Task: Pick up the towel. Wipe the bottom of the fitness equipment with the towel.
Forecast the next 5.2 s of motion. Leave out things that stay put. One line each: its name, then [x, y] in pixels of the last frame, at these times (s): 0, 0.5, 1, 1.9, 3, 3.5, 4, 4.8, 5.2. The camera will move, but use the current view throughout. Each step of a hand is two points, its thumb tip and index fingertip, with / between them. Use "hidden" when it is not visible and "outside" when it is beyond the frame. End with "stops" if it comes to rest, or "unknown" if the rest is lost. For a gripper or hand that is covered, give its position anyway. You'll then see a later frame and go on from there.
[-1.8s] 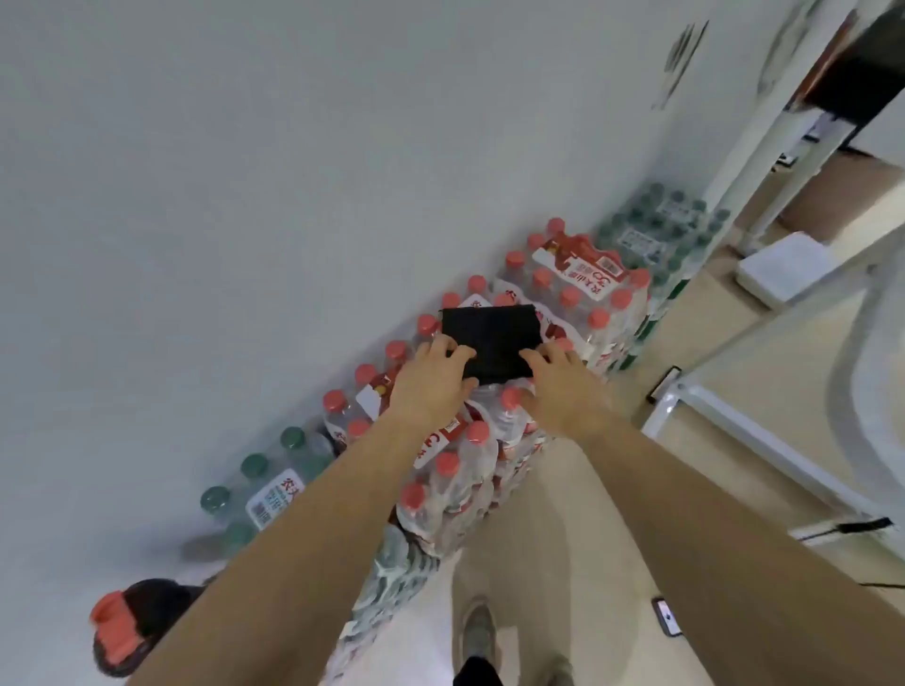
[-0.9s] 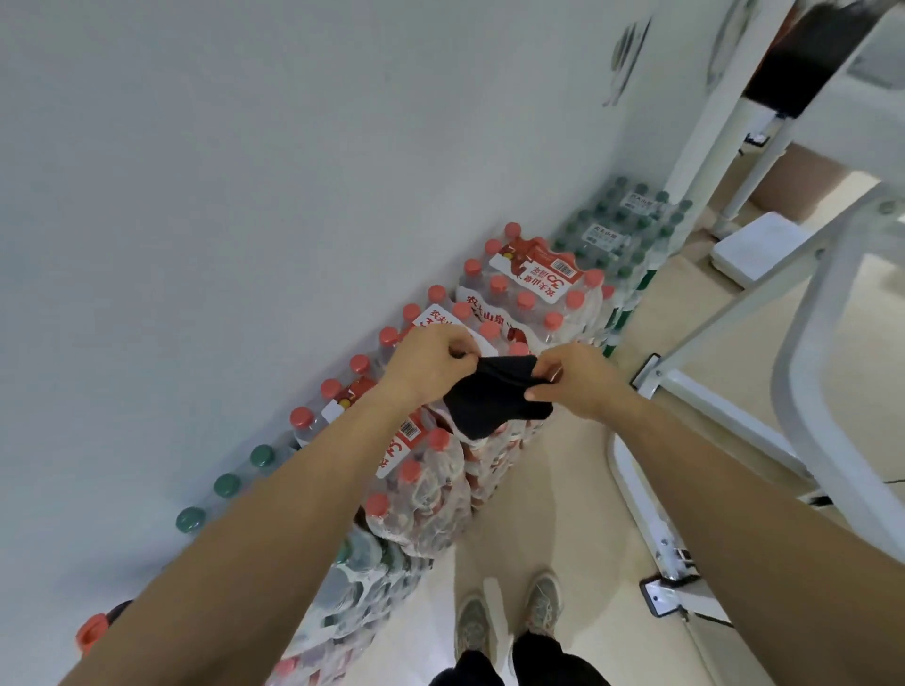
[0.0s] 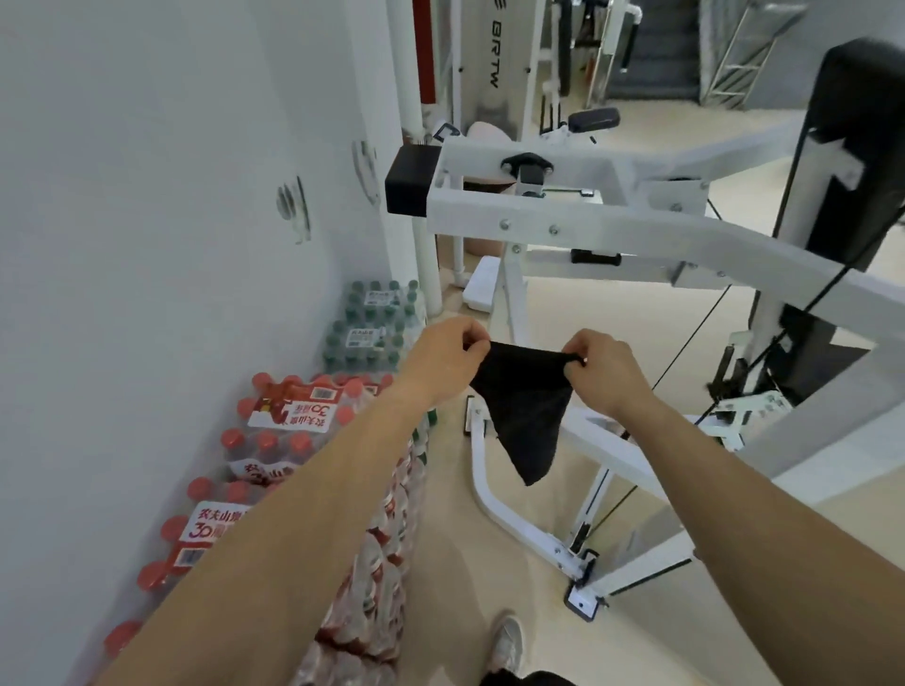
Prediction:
black towel: [526, 402] [562, 366] [528, 367] [523, 332] [519, 306] [519, 300] [521, 309] [529, 367] [528, 363]
left hand: [482, 339]/[488, 343] [490, 289]/[494, 293] [487, 340]/[478, 331] [515, 319]/[510, 313] [514, 289]/[507, 279] [512, 278]/[505, 268] [514, 271]/[513, 268] [523, 343]/[513, 331] [522, 336]/[511, 324]
right hand: [576, 368]/[563, 361] [580, 303]/[583, 315] [551, 331]/[558, 320] [527, 327]/[522, 321] [524, 290]/[523, 279] [522, 277]/[523, 269] [520, 271]/[508, 279] [531, 341]/[517, 339] [530, 333]/[519, 337]

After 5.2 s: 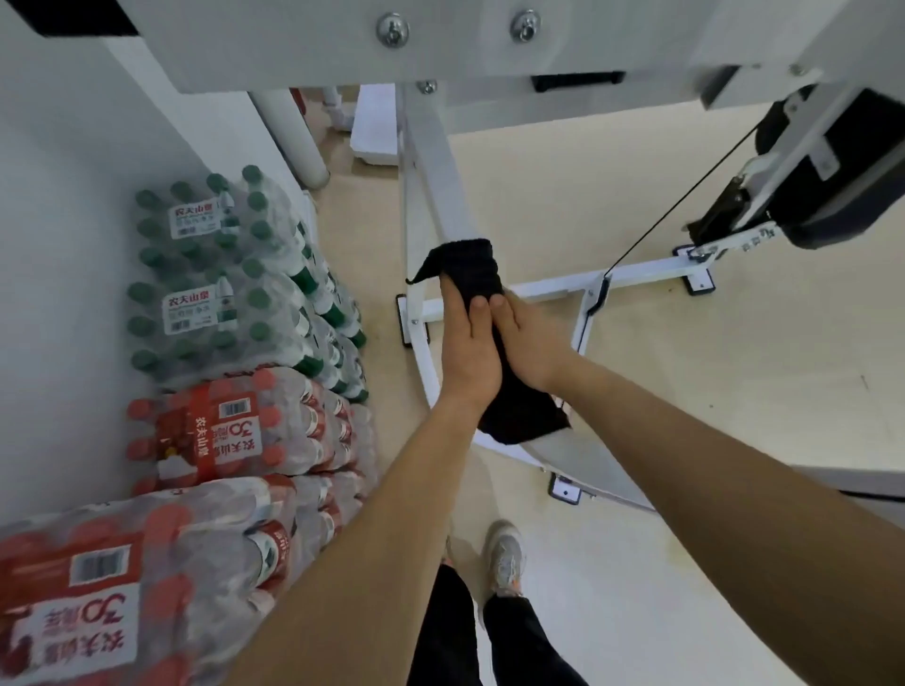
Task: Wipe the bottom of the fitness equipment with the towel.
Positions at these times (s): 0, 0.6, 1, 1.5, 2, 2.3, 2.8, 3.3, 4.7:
black towel: [498, 347] [543, 429] [588, 456] [549, 440] [711, 502] [623, 480] [711, 501] [530, 413] [465, 262]
left hand: [477, 298]/[450, 267] [510, 419]/[483, 356] [583, 423]/[556, 420] [566, 416]/[535, 403] [703, 487]/[661, 475] [609, 446]/[574, 441] [703, 490]/[661, 478] [535, 372]/[514, 361] [457, 267]/[441, 240]
right hand: [494, 292]/[470, 293] [568, 433]/[571, 394] [588, 472]/[611, 447] [553, 449]/[573, 436] [728, 517]/[741, 495] [663, 479]/[673, 480] [735, 513]/[746, 508] [536, 462]/[566, 428] [482, 270]/[480, 240]

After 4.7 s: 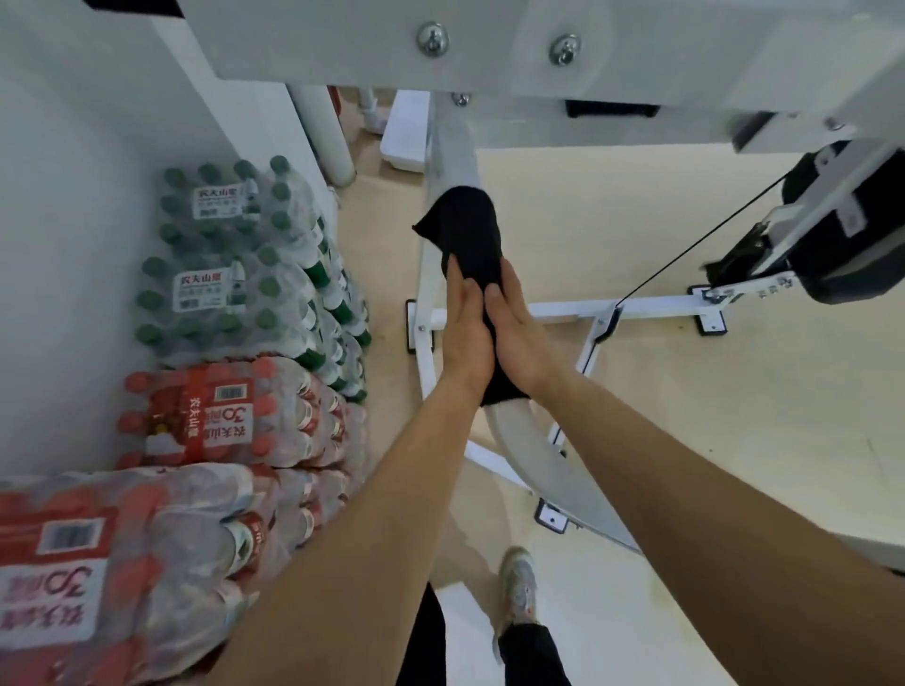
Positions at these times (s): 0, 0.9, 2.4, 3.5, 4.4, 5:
black towel: [477, 276] [600, 533] [626, 528] [396, 584] [470, 467] [447, 431]
left hand: [468, 280]/[455, 251] [569, 555]/[564, 515] [605, 508]/[585, 457] [435, 620]/[434, 607] [443, 456]/[439, 459] [442, 435]/[428, 424]
right hand: [493, 286]/[494, 256] [602, 552]/[623, 483] [644, 566]/[657, 502] [460, 611]/[422, 556] [481, 446]/[481, 446] [455, 439]/[450, 422]

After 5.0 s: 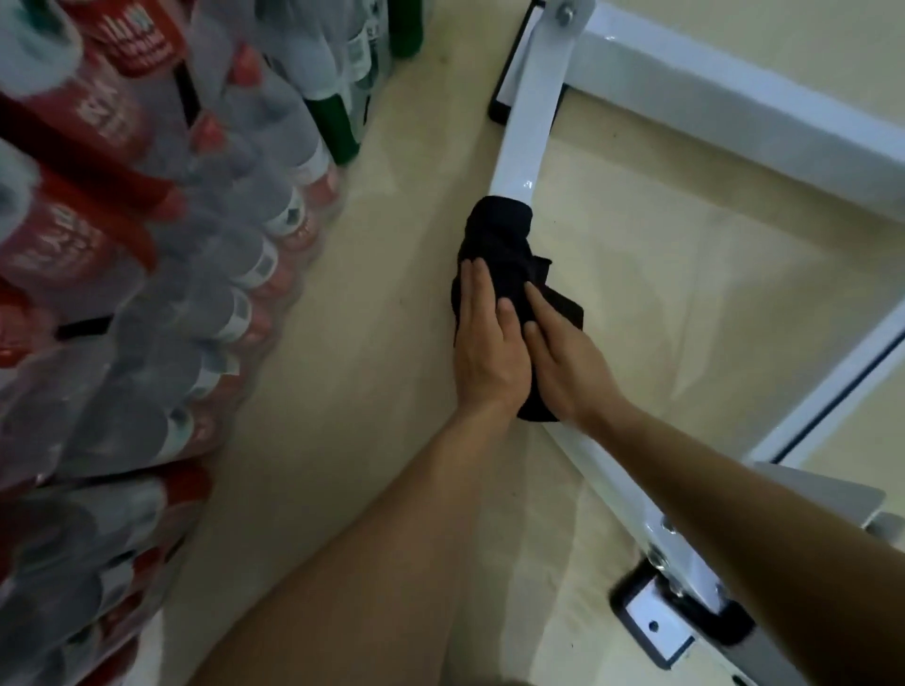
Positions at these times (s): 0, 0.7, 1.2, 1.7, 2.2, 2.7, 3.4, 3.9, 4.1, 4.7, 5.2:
black towel: [512, 297] [533, 127] [528, 130] [539, 101] [510, 194] [502, 220] [543, 370] [584, 421] [551, 380] [570, 405] [562, 398]
left hand: [497, 297]/[473, 258] [522, 93]/[515, 65] [515, 123]/[521, 76] [528, 67]/[542, 33] [495, 178]/[499, 138] [484, 202]/[485, 172] [545, 326]/[544, 307] [591, 402]/[570, 381] [562, 355]/[543, 338] [563, 422]/[582, 368] [539, 410]/[555, 349]
right hand: [528, 325]/[530, 281] [548, 112]/[552, 100] [533, 132]/[549, 90] [552, 77]/[571, 38] [518, 201]/[530, 154] [507, 224]/[539, 177] [550, 374]/[558, 334] [571, 432]/[616, 420] [534, 390]/[582, 399] [564, 416]/[620, 398] [560, 431]/[608, 386]

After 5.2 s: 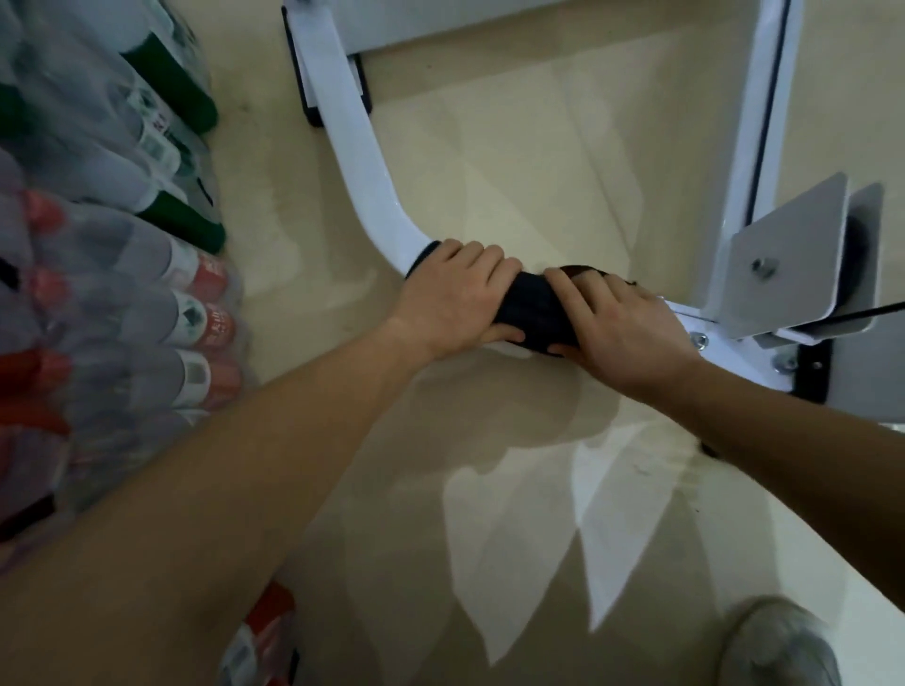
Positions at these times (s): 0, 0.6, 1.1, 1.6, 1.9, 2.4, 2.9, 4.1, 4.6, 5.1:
black towel: [532, 306] [452, 278] [409, 243] [356, 127] [376, 176] [488, 296] [539, 290] [683, 353] [693, 360] [689, 357]
left hand: [520, 329]/[497, 269] [449, 307]/[416, 218] [366, 213]/[345, 192] [322, 76]/[310, 66] [337, 129]/[323, 110] [486, 321]/[427, 269] [534, 300]/[519, 252] [632, 369]/[664, 322] [656, 390]/[669, 317] [638, 396]/[661, 332]
right hand: [552, 334]/[562, 267] [477, 310]/[487, 251] [388, 203]/[380, 169] [343, 70]/[337, 62] [358, 124]/[358, 100] [534, 327]/[526, 264] [555, 324]/[559, 269] [711, 454]/[725, 379] [710, 433]/[747, 360] [715, 462]/[738, 381]

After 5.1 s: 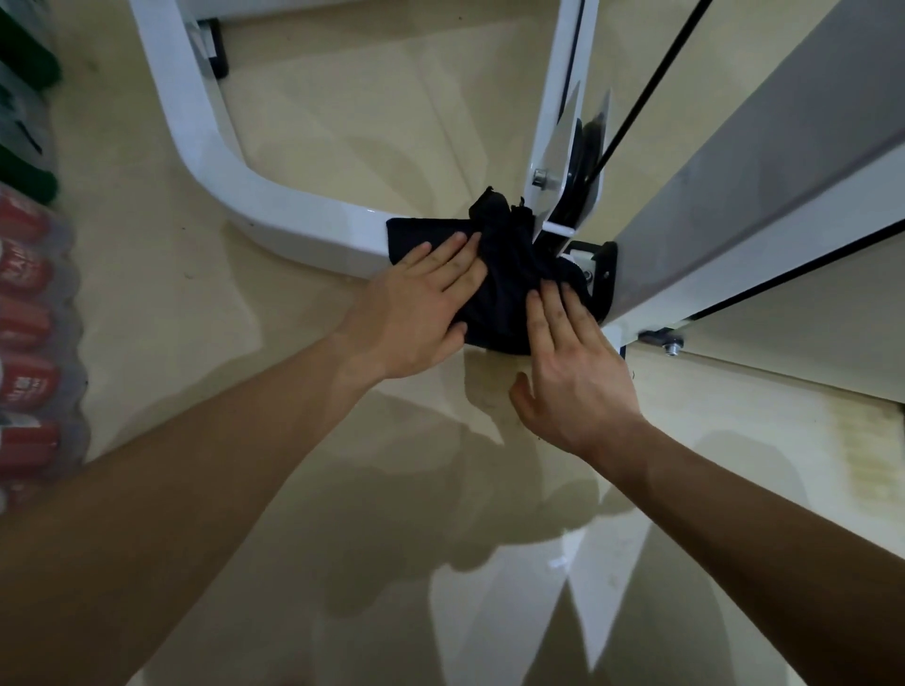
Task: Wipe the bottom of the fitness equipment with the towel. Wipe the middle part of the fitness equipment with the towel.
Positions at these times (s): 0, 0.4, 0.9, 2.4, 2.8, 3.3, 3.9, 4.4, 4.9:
black towel: [498, 277] [502, 274] [479, 294] hidden hidden hidden hidden hidden hidden
left hand: [457, 319]/[474, 256] [454, 302]/[468, 259] [409, 315]/[411, 302] unknown
right hand: [529, 376]/[544, 298] [536, 385]/[551, 308] [495, 393]/[496, 340] unknown

